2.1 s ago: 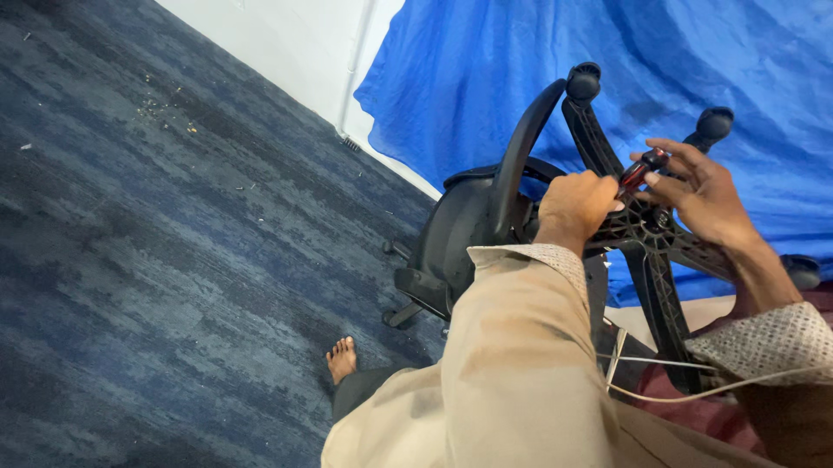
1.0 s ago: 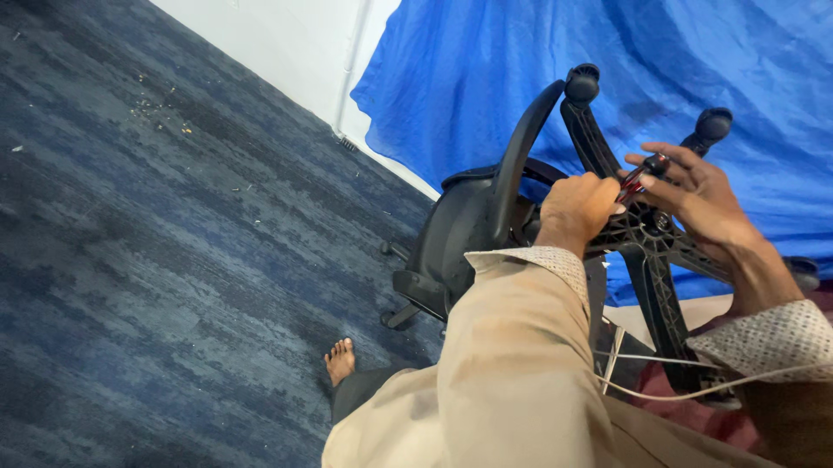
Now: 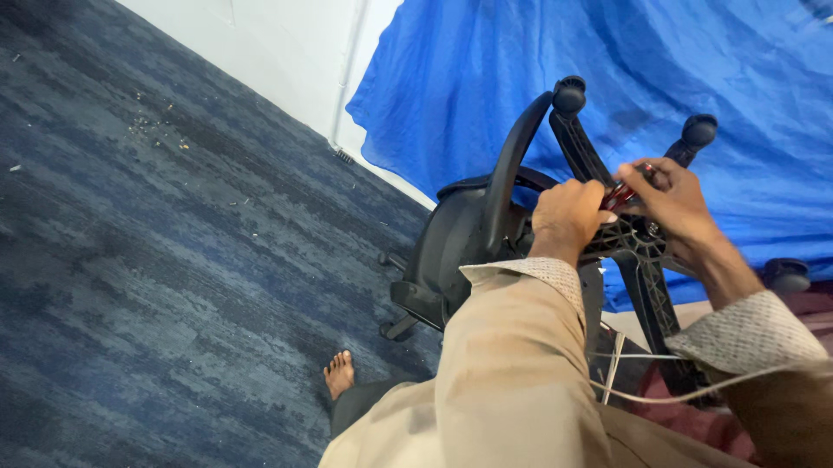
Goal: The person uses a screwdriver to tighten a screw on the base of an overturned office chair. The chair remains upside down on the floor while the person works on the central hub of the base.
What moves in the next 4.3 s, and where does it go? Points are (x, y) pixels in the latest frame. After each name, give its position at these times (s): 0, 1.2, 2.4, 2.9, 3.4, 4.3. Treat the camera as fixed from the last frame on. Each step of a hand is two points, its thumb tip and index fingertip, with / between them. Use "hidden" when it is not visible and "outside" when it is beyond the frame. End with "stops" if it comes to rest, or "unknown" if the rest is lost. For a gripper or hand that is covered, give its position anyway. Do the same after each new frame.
right hand: (622, 169)/(629, 167) (636, 184)/(631, 162) (633, 189)/(631, 163) (633, 176)/(628, 155) (624, 168)/(626, 148) (616, 172)/(635, 163)

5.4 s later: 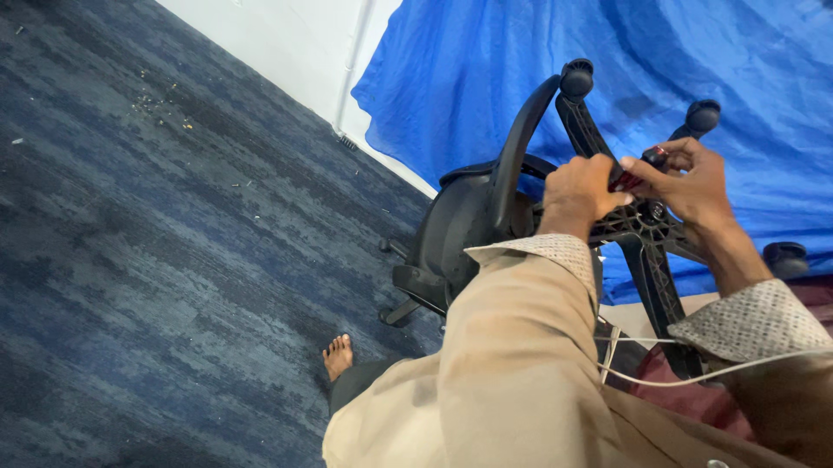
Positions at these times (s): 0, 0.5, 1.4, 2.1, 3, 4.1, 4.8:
left hand: (626, 200)/(603, 175) (587, 152)/(596, 157) (618, 201)/(605, 183) (616, 204)/(596, 193) (622, 203)/(604, 191) (619, 206)/(598, 190) (618, 211)/(596, 193)
right hand: (631, 159)/(648, 151) (644, 171)/(638, 142) (629, 162)/(634, 153) (647, 171)/(642, 145) (634, 159)/(634, 156) (624, 169)/(629, 163) (644, 178)/(646, 148)

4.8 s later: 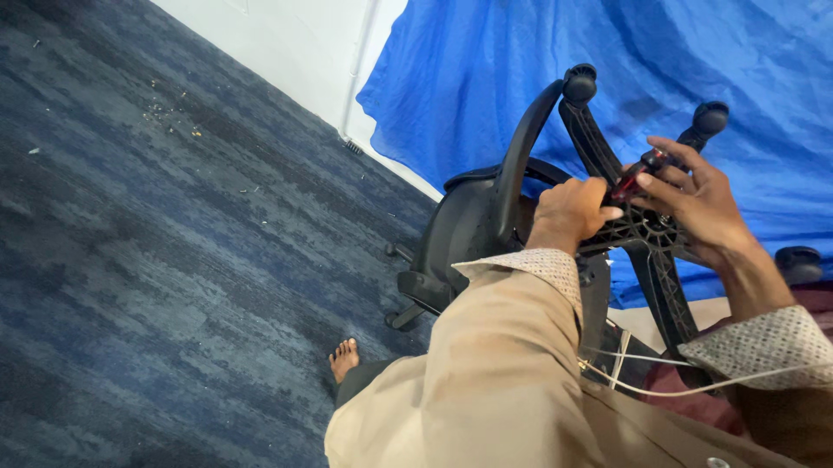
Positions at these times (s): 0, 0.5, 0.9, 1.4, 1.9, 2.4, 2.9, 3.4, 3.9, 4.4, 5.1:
red and black screwdriver: (631, 181) (630, 179) (626, 183) (631, 180) (630, 174) (621, 157) (613, 153) (611, 168) (616, 164) (618, 166) (626, 159)
left hand: (621, 211)/(598, 194) (612, 218)/(598, 201) (615, 213)/(598, 203) (618, 212)/(596, 197) (616, 208)/(596, 192) (612, 188)/(589, 170) (607, 190)/(587, 169) (610, 198)/(587, 174) (608, 199)/(588, 168) (607, 196)/(590, 176) (618, 199)/(594, 172)
right hand: (646, 179)/(649, 147) (645, 179)/(644, 149) (629, 177)/(648, 155) (630, 172)/(644, 155) (624, 169)/(648, 147) (624, 156)/(640, 135) (606, 165)/(613, 141) (621, 165)/(624, 147) (629, 163)/(637, 137) (629, 166)/(630, 136) (618, 164)/(635, 141)

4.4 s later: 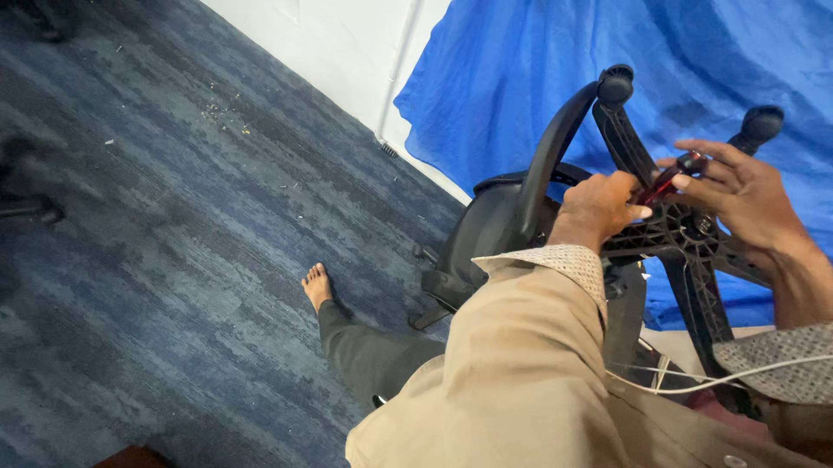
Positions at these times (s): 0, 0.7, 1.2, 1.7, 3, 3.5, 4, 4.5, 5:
red and black screwdriver: (664, 182) (674, 175) (671, 177) (673, 182) (680, 180) (683, 178) (676, 172) (677, 177) (680, 179)
left hand: (651, 214)/(632, 192) (663, 217)/(637, 188) (657, 216)/(635, 188) (655, 213)/(641, 188) (671, 219)/(637, 184) (664, 209)/(640, 181) stops
right hand: (677, 182)/(679, 150) (664, 179)/(684, 155) (678, 177)/(686, 149) (694, 179)/(693, 152) (680, 176)/(686, 166) (694, 175)/(694, 143) (693, 168)/(685, 152) (676, 169)/(676, 162) (672, 170)/(673, 168)

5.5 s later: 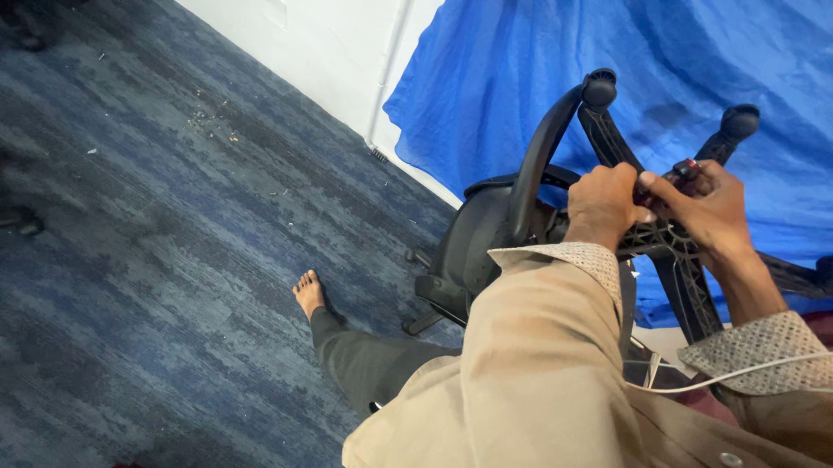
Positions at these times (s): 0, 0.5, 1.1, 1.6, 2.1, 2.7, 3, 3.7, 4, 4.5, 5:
red and black screwdriver: (665, 183) (696, 200) (675, 175) (672, 174) (678, 176) (673, 171) (661, 175) (661, 169) (655, 153) (651, 156) (645, 162)
left hand: (653, 217)/(627, 185) (604, 240)/(607, 226) (583, 197)/(585, 195) (593, 217)/(595, 207) (596, 205)/(598, 194) (600, 191)/(604, 182) (602, 166)/(604, 161) (631, 110)/(671, 112) (654, 182)/(641, 151) (643, 178)/(627, 165) (648, 185)/(631, 165)
right hand: (650, 177)/(665, 176) (726, 171)/(723, 171) (706, 151)/(713, 142) (698, 151)/(706, 142) (700, 153)/(708, 145) (702, 146)/(708, 134) (679, 150)/(690, 137) (667, 147)/(664, 148) (674, 150)/(675, 124) (665, 156)/(672, 121) (667, 153)/(663, 128)

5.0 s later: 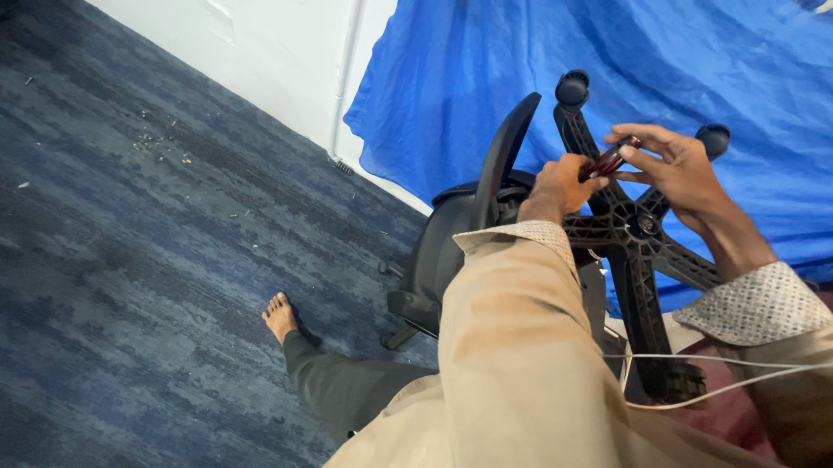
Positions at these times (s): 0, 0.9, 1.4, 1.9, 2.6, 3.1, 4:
left hand: (610, 183)/(593, 164) (599, 182)/(581, 162) (597, 189)/(583, 173) (603, 192)/(588, 170) (596, 187)/(585, 167) (598, 185)/(583, 166) (601, 195)/(580, 175)
right hand: (626, 152)/(620, 129) (611, 144)/(608, 131) (616, 154)/(618, 137) (606, 152)/(616, 141) (617, 159)/(617, 128) (617, 150)/(613, 130) (597, 146)/(609, 145)

